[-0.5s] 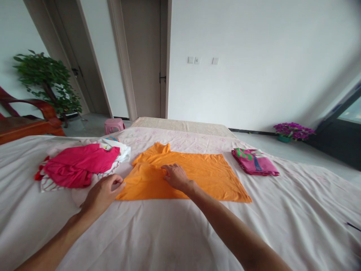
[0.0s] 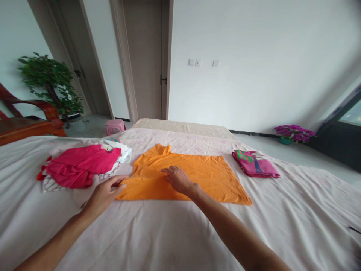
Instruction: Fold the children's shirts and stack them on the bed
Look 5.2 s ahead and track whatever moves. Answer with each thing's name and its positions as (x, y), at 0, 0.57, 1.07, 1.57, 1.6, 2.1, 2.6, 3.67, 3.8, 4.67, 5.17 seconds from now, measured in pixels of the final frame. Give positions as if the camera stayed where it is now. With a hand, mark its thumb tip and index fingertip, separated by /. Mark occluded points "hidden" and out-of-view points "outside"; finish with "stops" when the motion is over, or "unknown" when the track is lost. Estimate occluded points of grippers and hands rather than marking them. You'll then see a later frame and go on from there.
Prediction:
left hand: (125, 184)/(126, 179) (127, 178)/(127, 176) (134, 173)/(132, 168) (135, 171)/(139, 165) (139, 171)/(143, 165) (147, 185)/(150, 174) (145, 157)/(144, 154) (151, 159)/(149, 162) (151, 155)/(149, 158) (146, 168)/(145, 168) (135, 176)/(138, 176)
right hand: (167, 178)/(162, 173) (169, 175)/(166, 177) (170, 171)/(169, 166) (162, 189)/(161, 174) (162, 189)/(161, 174) (197, 180)/(194, 169) (211, 176)/(210, 167) (216, 160)/(210, 153) (216, 158)/(210, 152) (229, 174)/(223, 173) (229, 175)/(220, 170)

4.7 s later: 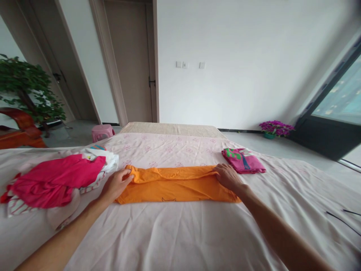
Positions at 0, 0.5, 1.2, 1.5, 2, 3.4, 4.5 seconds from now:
left hand: (133, 176)/(133, 176) (121, 185)/(125, 186) (129, 178)/(125, 173) (132, 176)/(127, 172) (130, 170)/(131, 161) (134, 190)/(141, 184) unknown
right hand: (219, 174)/(214, 172) (219, 174)/(211, 170) (213, 175)/(206, 172) (187, 180)/(181, 178) (157, 184)/(154, 175) (213, 179)/(205, 175) (227, 182)/(219, 179)

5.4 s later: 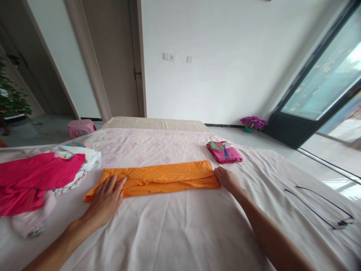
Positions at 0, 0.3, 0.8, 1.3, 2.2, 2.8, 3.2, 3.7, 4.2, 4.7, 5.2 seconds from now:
left hand: (120, 193)/(124, 179) (138, 191)/(140, 177) (141, 187)/(142, 174) (141, 186)/(142, 173) (142, 186)/(141, 172) (140, 174)/(141, 173) (160, 186)/(166, 181) (165, 195)/(167, 179) (164, 197)/(166, 180) (161, 199)/(166, 184) (142, 179)/(144, 169)
right hand: (216, 171)/(215, 173) (213, 171)/(214, 172) (208, 164)/(206, 159) (207, 168)/(207, 168) (198, 175)/(195, 175) (194, 168)/(189, 160) (187, 169)/(188, 169) (174, 192)/(175, 176) (197, 183)/(199, 171) (203, 178)/(203, 168) (196, 163)/(192, 157)

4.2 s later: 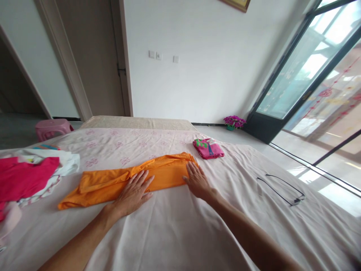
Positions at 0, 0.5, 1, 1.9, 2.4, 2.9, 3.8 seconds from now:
left hand: (151, 194)/(153, 177) (148, 196)/(153, 182) (128, 179)/(129, 168) (126, 184)/(131, 183) (127, 183)/(132, 181) (125, 185)/(130, 184) (152, 180)/(153, 168)
right hand: (184, 178)/(185, 166) (189, 173)/(189, 164) (182, 159)/(179, 154) (195, 164)/(189, 160) (196, 162)/(191, 154) (205, 173)/(200, 173) (170, 172)/(172, 162)

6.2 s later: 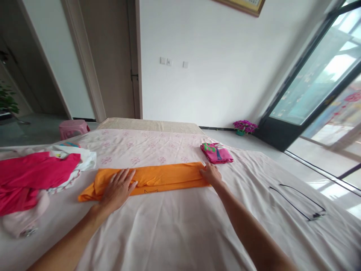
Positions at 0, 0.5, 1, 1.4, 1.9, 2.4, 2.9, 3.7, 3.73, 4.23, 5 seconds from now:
orange children's T-shirt: (153, 178) (151, 179) (139, 180) (134, 181) (134, 180) (134, 179) (134, 179) (135, 179) (135, 179) (155, 175) (141, 176)
left hand: (135, 182)/(135, 171) (134, 183)/(134, 173) (134, 183)/(134, 173) (133, 181)/(134, 170) (145, 194)/(150, 186) (144, 194)/(146, 191) (144, 194)/(144, 195) (141, 189)/(146, 190) (141, 190)/(145, 190) (149, 191)/(153, 188) (128, 169)/(126, 166)
right hand: (202, 170)/(205, 163) (201, 171)/(203, 173) (165, 165)/(165, 163) (159, 164)/(156, 163) (154, 175)/(152, 169) (167, 171)/(168, 161) (151, 184)/(150, 171) (171, 173)/(171, 173) (171, 173)/(171, 173) (187, 164)/(186, 164) (156, 165)/(155, 158)

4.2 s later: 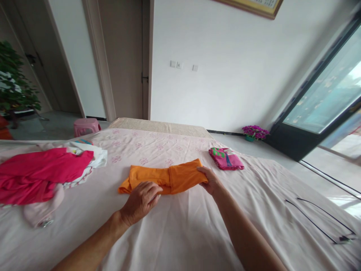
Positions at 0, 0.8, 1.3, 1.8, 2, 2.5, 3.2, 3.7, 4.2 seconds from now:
orange children's T-shirt: (164, 178) (150, 177) (149, 180) (150, 180) (155, 178) (157, 179) (155, 181) (154, 184) (152, 185)
left hand: (158, 195)/(162, 192) (138, 170)/(135, 167) (133, 174)/(130, 168) (136, 182)/(130, 165) (146, 191)/(149, 182) (149, 182)/(144, 172) (153, 179)/(153, 179) (153, 182)/(155, 177) (150, 181)/(151, 178)
right hand: (196, 169)/(196, 168) (165, 168)/(164, 161) (159, 183)/(159, 169) (166, 177)/(169, 165) (172, 160)/(172, 149) (156, 183)/(159, 169) (174, 185)/(173, 179) (169, 182)/(170, 179) (164, 175)/(165, 176)

